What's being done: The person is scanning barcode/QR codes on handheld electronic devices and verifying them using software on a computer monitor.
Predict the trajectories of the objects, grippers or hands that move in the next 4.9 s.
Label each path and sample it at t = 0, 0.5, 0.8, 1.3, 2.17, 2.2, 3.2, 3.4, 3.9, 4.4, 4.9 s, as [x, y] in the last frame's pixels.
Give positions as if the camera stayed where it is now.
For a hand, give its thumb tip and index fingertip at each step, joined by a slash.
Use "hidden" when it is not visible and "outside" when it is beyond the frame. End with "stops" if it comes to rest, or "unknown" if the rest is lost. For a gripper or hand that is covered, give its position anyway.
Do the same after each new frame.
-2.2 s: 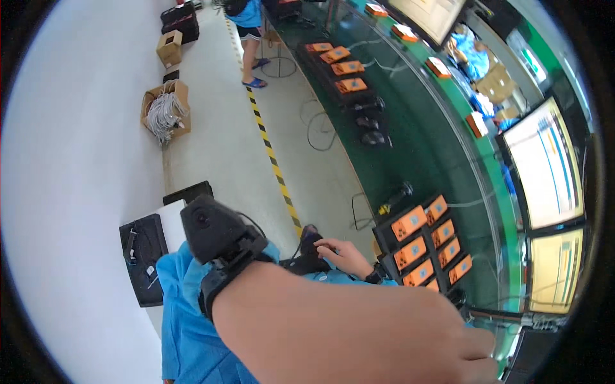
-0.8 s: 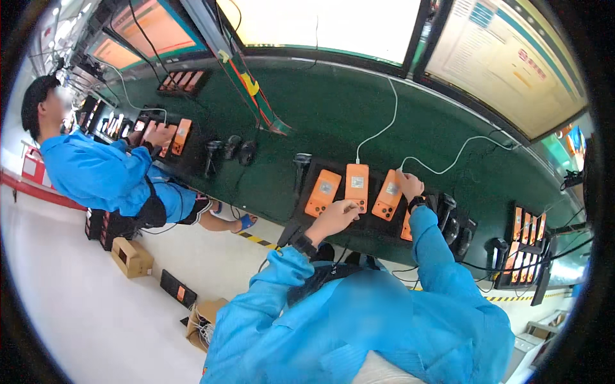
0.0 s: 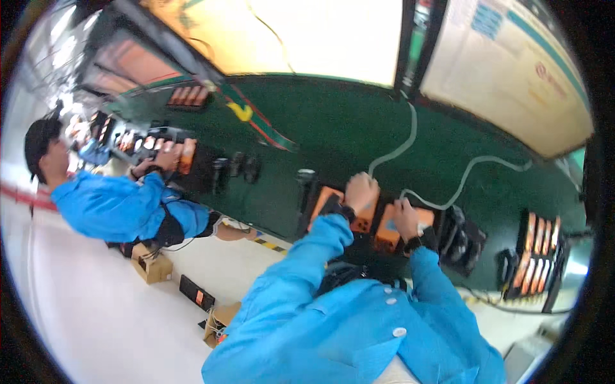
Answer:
white USB cable: [408, 142] [407, 145] [410, 146] [375, 134] stops
white USB cable: [462, 180] [473, 182] [480, 190] [493, 182] stops
left hand: [373, 180]/[367, 181] [373, 191]/[366, 197] [373, 185]/[366, 191] [300, 175]/[295, 177] [396, 290]/[394, 286] [402, 293]/[400, 289] [505, 290]/[501, 288] [510, 280]/[507, 279] [508, 266]/[504, 267] [490, 283]/[486, 284] [488, 284]/[486, 286]
right hand: [397, 201]/[399, 204] [407, 192]/[407, 199] [413, 212]/[409, 217] [443, 230]/[451, 226] unknown

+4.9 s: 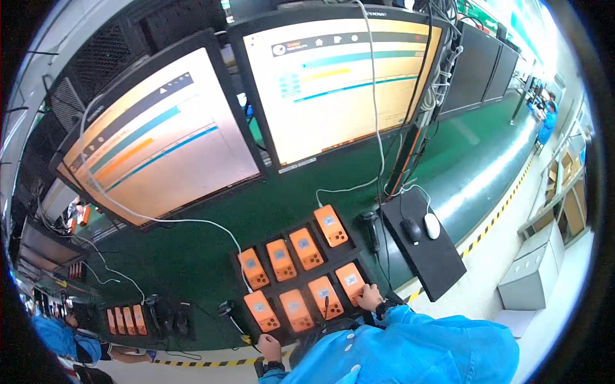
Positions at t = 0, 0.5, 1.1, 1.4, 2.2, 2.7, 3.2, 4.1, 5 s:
left hand: [269, 336]/[270, 339] [269, 332]/[270, 333] [269, 334]/[269, 335] [268, 333]/[269, 334] [268, 332]/[269, 332] [268, 333]/[269, 333] [273, 329]/[273, 330] [271, 358]/[273, 358] outside
right hand: [356, 297]/[363, 291] [359, 290]/[366, 285] [361, 289]/[366, 287] [362, 288]/[366, 287] [361, 288]/[366, 286] [361, 289]/[365, 288] [368, 282]/[369, 282] unknown

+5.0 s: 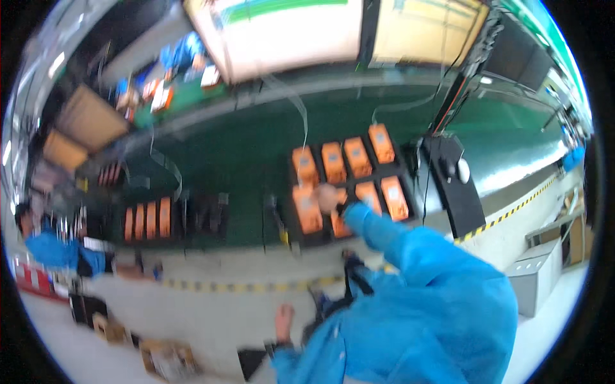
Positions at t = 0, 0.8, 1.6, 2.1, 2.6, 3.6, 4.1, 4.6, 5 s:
white USB cable: [300, 106] [316, 121] [327, 135] [305, 118] [246, 122] [314, 150] [311, 149] [294, 129] [295, 122]
black barcode scanner with yellow tape: [276, 213] [270, 210] [329, 225] [331, 221] [273, 213] [323, 230] [332, 229] [328, 220] [282, 202]
orange smartphone: [307, 208] [312, 223] stops
left hand: [289, 307]/[291, 310] [278, 218]/[267, 222] [336, 234]/[332, 237] [338, 231]/[335, 242] [279, 216]/[268, 220] [330, 242]/[325, 242] [339, 238]/[334, 241] [336, 230]/[333, 234] [293, 205]/[281, 210]
right hand: [314, 199]/[317, 200] [305, 196]/[307, 195] [339, 213]/[343, 198] [339, 210]/[340, 195] [335, 221]/[334, 209] [339, 217]/[337, 204] [339, 209]/[335, 201] [342, 213]/[335, 201] [336, 203]/[339, 201]

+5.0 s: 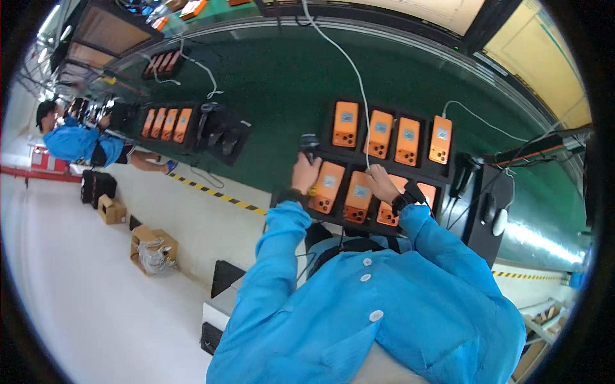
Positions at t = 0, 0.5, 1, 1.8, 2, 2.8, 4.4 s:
white USB cable: [356, 72] [404, 107] [385, 66] [387, 72] [387, 72] hidden hidden
orange smartphone: [358, 197] [360, 199] [353, 203] [361, 177] [361, 177] hidden hidden
black tray of four orange phones: [163, 64] [163, 64] [163, 64] [163, 64] [163, 64] [163, 64] [184, 73]
left hand: [319, 158]/[306, 156] [356, 176]/[350, 163] [353, 190]/[352, 183] [286, 209]/[286, 205] [236, 234]/[239, 233] [162, 195]/[166, 193] [175, 75]/[179, 74]
right hand: [365, 177]/[369, 176] [365, 177]/[362, 176] [358, 188]/[355, 186] [377, 159]/[380, 149] [328, 213]/[324, 212] [159, 181]/[161, 182] [172, 87]/[174, 88]

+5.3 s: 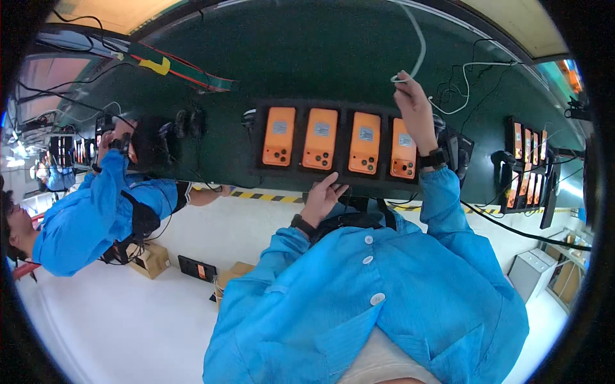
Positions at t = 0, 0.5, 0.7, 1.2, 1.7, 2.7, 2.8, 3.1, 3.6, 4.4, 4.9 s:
orange smartphone: [404, 149] [404, 149] [404, 149] [404, 149] [404, 149] [404, 149] [404, 149] [404, 149] [411, 159] [407, 165] [407, 166]
white USB cable: [422, 50] [340, 35] stops
white USB cable: [467, 86] [467, 86] [467, 86] [467, 86] [467, 86] [467, 86] [467, 86] [463, 86] [473, 83] [468, 110] [462, 110]
black barcode scanner: [438, 132] [435, 136] [431, 133] [432, 160] [430, 158] [428, 133] stops
left hand: [331, 175]/[332, 173] [360, 162]/[357, 163] [399, 135]/[396, 116] [405, 141]/[397, 110] [403, 134]/[398, 108] [399, 148]/[401, 128] [400, 149]/[401, 130] [398, 152]/[397, 132] [423, 155]/[416, 132] [417, 163]/[413, 153] [416, 166]/[413, 156]
right hand: [400, 94]/[402, 78] [431, 142]/[444, 139] [423, 142]/[427, 142] [422, 168]/[421, 170] [420, 169]/[419, 171] [419, 135]/[420, 133] [419, 136]/[419, 134] [442, 114]/[438, 112] [461, 133]/[455, 132] [427, 149]/[424, 142] [427, 156]/[426, 149]

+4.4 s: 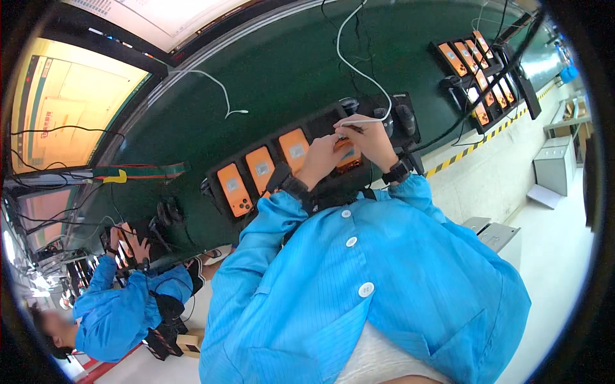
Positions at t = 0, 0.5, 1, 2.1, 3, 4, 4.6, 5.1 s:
orange smartphone: [346, 154] [348, 155] [343, 146] [331, 130] stops
white USB cable: [223, 88] [223, 88] [223, 88] [223, 88] [223, 88] [262, 80] [223, 114] [208, 123]
white USB cable: [356, 70] [358, 74] [347, 52] stops
black barcode scanner: [209, 190] [209, 190] [209, 190] [215, 189] [226, 202] [205, 184] [205, 184] hidden
left hand: [350, 147]/[344, 140] [351, 150]/[345, 143] [340, 141]/[334, 135] [225, 191]/[228, 189] [238, 211]/[241, 216] [248, 176]/[227, 169] [241, 188]/[240, 183] [240, 189]/[239, 183]
right hand: [343, 130]/[339, 126] [347, 136]/[344, 131] [357, 157]/[362, 135] [246, 178]/[236, 153] [243, 177]/[234, 154] [257, 144]/[257, 141] [232, 171]/[233, 168] [229, 182]/[225, 180]

